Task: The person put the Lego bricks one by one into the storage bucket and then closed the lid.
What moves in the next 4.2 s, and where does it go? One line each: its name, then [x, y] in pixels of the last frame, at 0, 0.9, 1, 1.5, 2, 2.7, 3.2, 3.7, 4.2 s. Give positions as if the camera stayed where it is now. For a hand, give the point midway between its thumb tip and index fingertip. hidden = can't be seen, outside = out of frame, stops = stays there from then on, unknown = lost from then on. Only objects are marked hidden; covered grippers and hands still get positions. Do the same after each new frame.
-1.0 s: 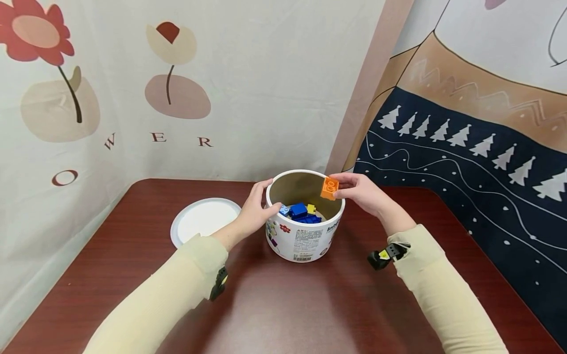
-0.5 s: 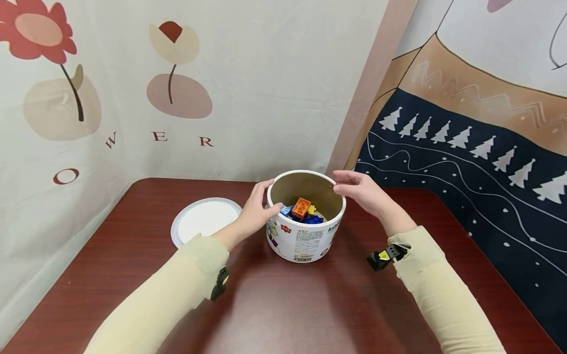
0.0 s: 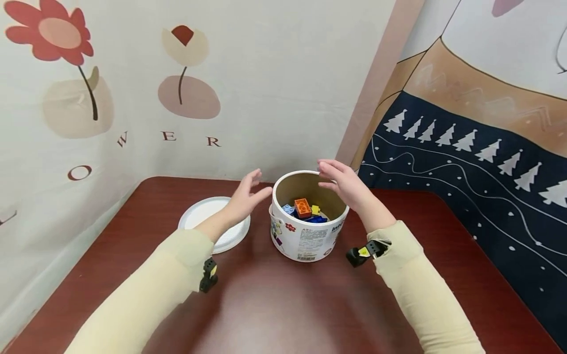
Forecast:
round white bucket lid: [214, 224] [214, 224] [214, 224] [213, 225] [209, 223] [195, 206] [200, 193] [214, 187] [240, 184]
left hand: [256, 179] [171, 192] [169, 196] [167, 216] unknown
right hand: [311, 165] [229, 182] [228, 186] [237, 208] [237, 213] [226, 198] [232, 184] [248, 178] [271, 173]

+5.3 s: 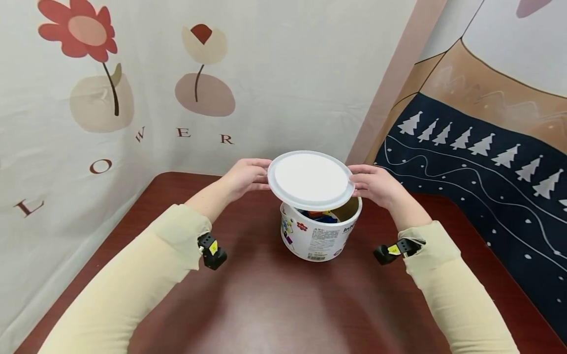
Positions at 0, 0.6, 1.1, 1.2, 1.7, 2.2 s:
round white bucket lid: hidden [335, 175] [335, 160] [335, 163] [330, 185] [325, 194]

